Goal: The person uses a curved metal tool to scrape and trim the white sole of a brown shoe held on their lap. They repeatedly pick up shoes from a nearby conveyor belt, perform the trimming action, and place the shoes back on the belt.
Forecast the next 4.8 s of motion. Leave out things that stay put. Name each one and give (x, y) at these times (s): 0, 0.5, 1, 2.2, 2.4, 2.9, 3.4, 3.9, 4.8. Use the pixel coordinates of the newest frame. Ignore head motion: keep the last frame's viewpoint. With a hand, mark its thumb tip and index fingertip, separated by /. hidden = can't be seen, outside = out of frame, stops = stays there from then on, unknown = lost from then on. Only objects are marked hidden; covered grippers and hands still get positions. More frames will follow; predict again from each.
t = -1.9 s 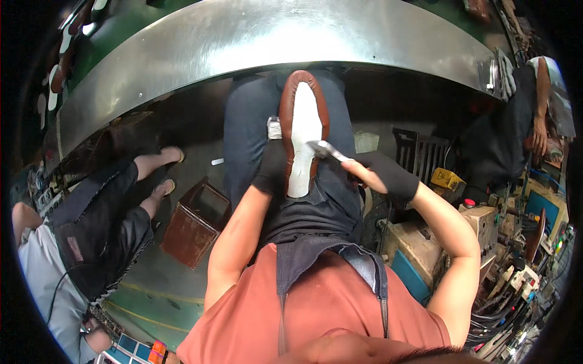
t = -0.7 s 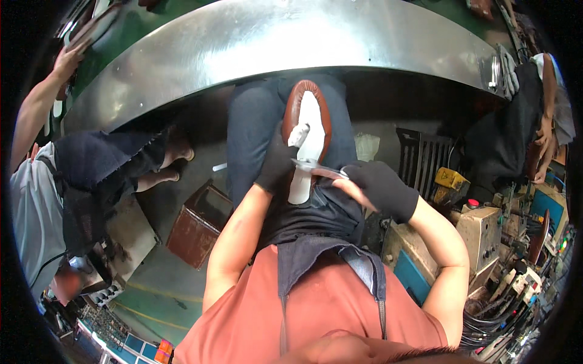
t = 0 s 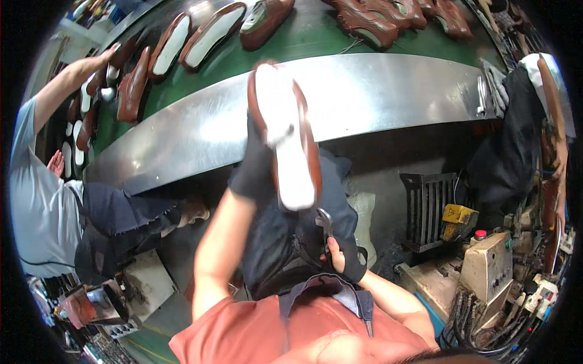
curved metal lasting pliers: (325, 227) (327, 225) (322, 226) (317, 235) (303, 219) (291, 205) (324, 292) (324, 282) (306, 204)
brown shoe with white sole: (284, 136) (319, 20) stops
brown shoe with white sole: (267, 20) (267, 20) (267, 20) (281, 225) (285, 225) (277, 222) (287, 264) (287, 256) (294, 201)
left hand: (292, 127)/(277, 104) (313, 42)/(297, 30) (234, 33)/(227, 33) (290, 200)/(286, 183) (292, 192)/(289, 178) (255, 176)/(288, 176) (253, 237)/(284, 215) (264, 229)/(284, 213) (300, 216)/(276, 196)
right hand: (328, 240)/(323, 242) (330, 238)/(324, 236) (327, 236)/(324, 246) (323, 249)/(318, 265) (314, 236)/(305, 243) (298, 217)/(294, 231) (320, 293)/(313, 278) (319, 275)/(318, 260) (312, 212)/(330, 204)

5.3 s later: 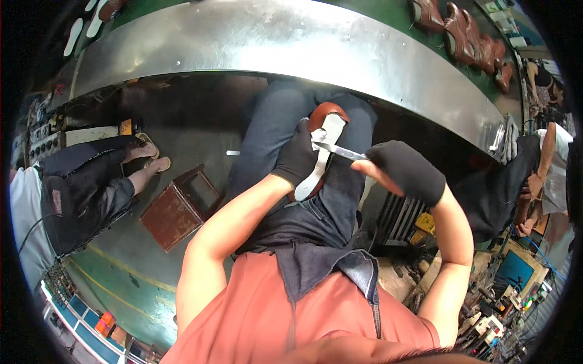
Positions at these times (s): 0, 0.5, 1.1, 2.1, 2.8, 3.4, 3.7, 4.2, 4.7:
curved metal lasting pliers: (341, 151) (335, 194) (327, 190) (325, 169) (339, 170) (356, 161) (316, 198) (349, 177) (341, 189)
left hand: (316, 142)/(307, 123) (299, 178)/(300, 173) (298, 202)/(294, 163) (312, 173)/(302, 145) (315, 145)/(326, 135) (320, 146)/(314, 132) (314, 154)/(318, 134) (332, 146)/(323, 137) (330, 162)/(309, 120)
right hand: (355, 173)/(370, 171) (341, 211)/(343, 220) (339, 205)/(349, 201) (337, 176)/(350, 167) (345, 182)/(350, 190) (363, 180)/(378, 177) (334, 204)/(345, 189) (360, 197)/(362, 197) (342, 202)/(331, 211)

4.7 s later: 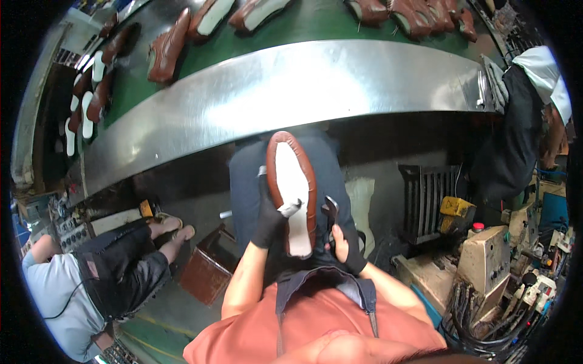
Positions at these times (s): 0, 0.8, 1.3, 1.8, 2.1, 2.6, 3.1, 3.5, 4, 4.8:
curved metal lasting pliers: (331, 215) (323, 211) (324, 207) (333, 204) (318, 208) (285, 194) (300, 239) (310, 270) (306, 217) (318, 217)
brown shoe with white sole: (291, 191) outside stops
brown shoe with white sole: (260, 12) (260, 12) (268, 17) (279, 197) (285, 193) (287, 188) (291, 251) (286, 230) (281, 198) (285, 243)
left hand: (298, 199)/(271, 168) (264, 28)/(245, 16) (250, 25)/(258, 25) (280, 198)/(274, 176) (264, 155)/(279, 155) (250, 155)/(285, 165) (299, 268)/(298, 223) (276, 263)/(289, 233) (230, 168)/(274, 176) (234, 234)/(280, 208)
right hand: (334, 227)/(329, 237) (330, 220)/(323, 234) (330, 217)/(322, 228) (339, 213)/(329, 229) (326, 225)/(315, 236) (289, 209)/(288, 212) (323, 275)/(327, 267) (311, 266)/(310, 253) (304, 231)/(304, 242) (330, 267)/(326, 261)

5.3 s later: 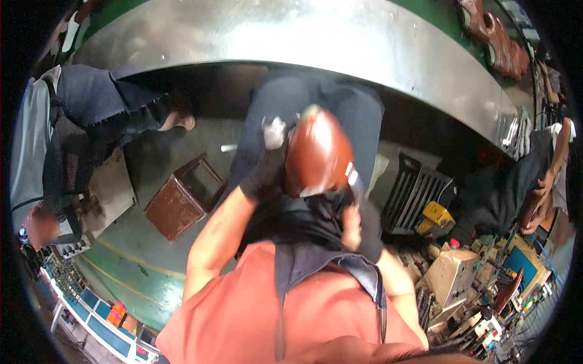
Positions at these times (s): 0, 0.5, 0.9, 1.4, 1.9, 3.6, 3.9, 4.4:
curved metal lasting pliers: (352, 187) (353, 145) (343, 159) (350, 150) (344, 184) (329, 168) (295, 202) (335, 163)
brown shoe with white sole: (318, 155) (325, 146) (336, 139) (325, 135) (325, 147) (316, 125) (309, 127) (328, 132)
left hand: (282, 126)/(312, 131) (324, 165)/(303, 132) (330, 169)/(307, 138) (331, 143)/(300, 111) (294, 179)/(300, 168) (297, 155)/(293, 132) (293, 140)/(306, 132) (309, 133)/(318, 125)
right hand: (343, 203)/(336, 207) (356, 156)/(338, 167) (351, 172)/(371, 174) (366, 164)/(387, 161) (349, 197)/(351, 207) (343, 183)/(354, 185) (315, 205)/(323, 195) (342, 179)/(348, 179)

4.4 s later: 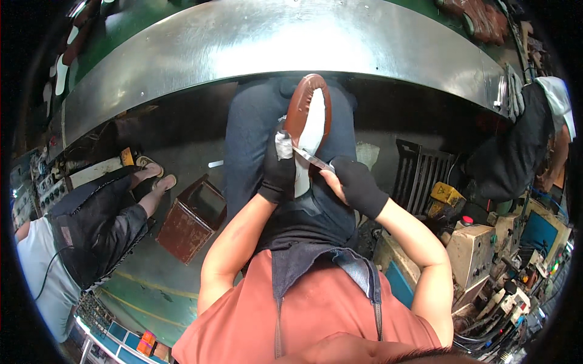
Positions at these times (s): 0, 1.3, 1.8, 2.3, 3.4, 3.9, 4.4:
curved metal lasting pliers: (314, 160) (325, 168) (319, 171) (325, 165) (299, 142) (309, 255) (307, 216)
brown shoe with white sole: (307, 132) outside outside outside outside hidden hidden
brown shoe with white sole: hidden outside outside outside (287, 154) (278, 201) (284, 172)
left hand: (285, 137)/(294, 127) outside outside outside (282, 84)/(312, 104) (284, 229)/(291, 167) (267, 148)/(293, 143)
right hand: (323, 174)/(331, 173) (329, 180)/(322, 184) (331, 178)/(320, 187) (340, 173)/(324, 183) (307, 154)/(300, 175) (310, 240)/(305, 229) (313, 218)/(310, 208)

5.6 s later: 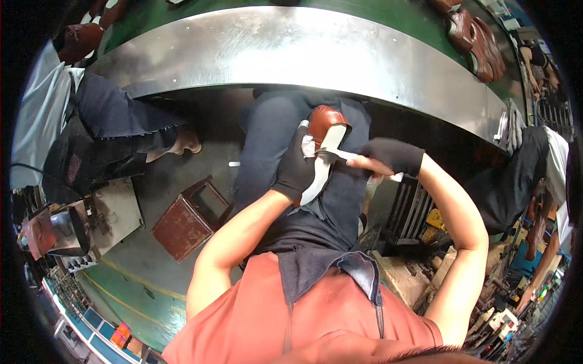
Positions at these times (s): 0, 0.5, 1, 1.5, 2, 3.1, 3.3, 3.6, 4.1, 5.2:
curved metal lasting pliers: (337, 155) (333, 186) (324, 173) (361, 203) (340, 176) (309, 212) (320, 187) (337, 174) (290, 250) (355, 194)
brown shoe with white sole: (321, 153) (316, 159) (320, 156) (333, 154) (318, 150) (311, 143) (315, 147) (329, 152) (326, 150) (325, 154)
left hand: (313, 143)/(302, 124) (308, 201)/(294, 177) (317, 205)/(309, 175) (327, 175)/(309, 146) (314, 193)/(296, 162) (302, 167)/(294, 151) (300, 152)/(315, 144) (309, 141)/(331, 150) (316, 149)/(318, 134) (334, 170)/(314, 124)
right hand: (349, 160)/(360, 170) (340, 200)/(345, 208) (339, 193)/(343, 193) (369, 221)/(368, 228) (353, 190)/(364, 188) (330, 214)/(338, 201) (334, 200)/(343, 197) (350, 181)/(353, 196) (314, 238)/(322, 221) (352, 202)/(341, 214)

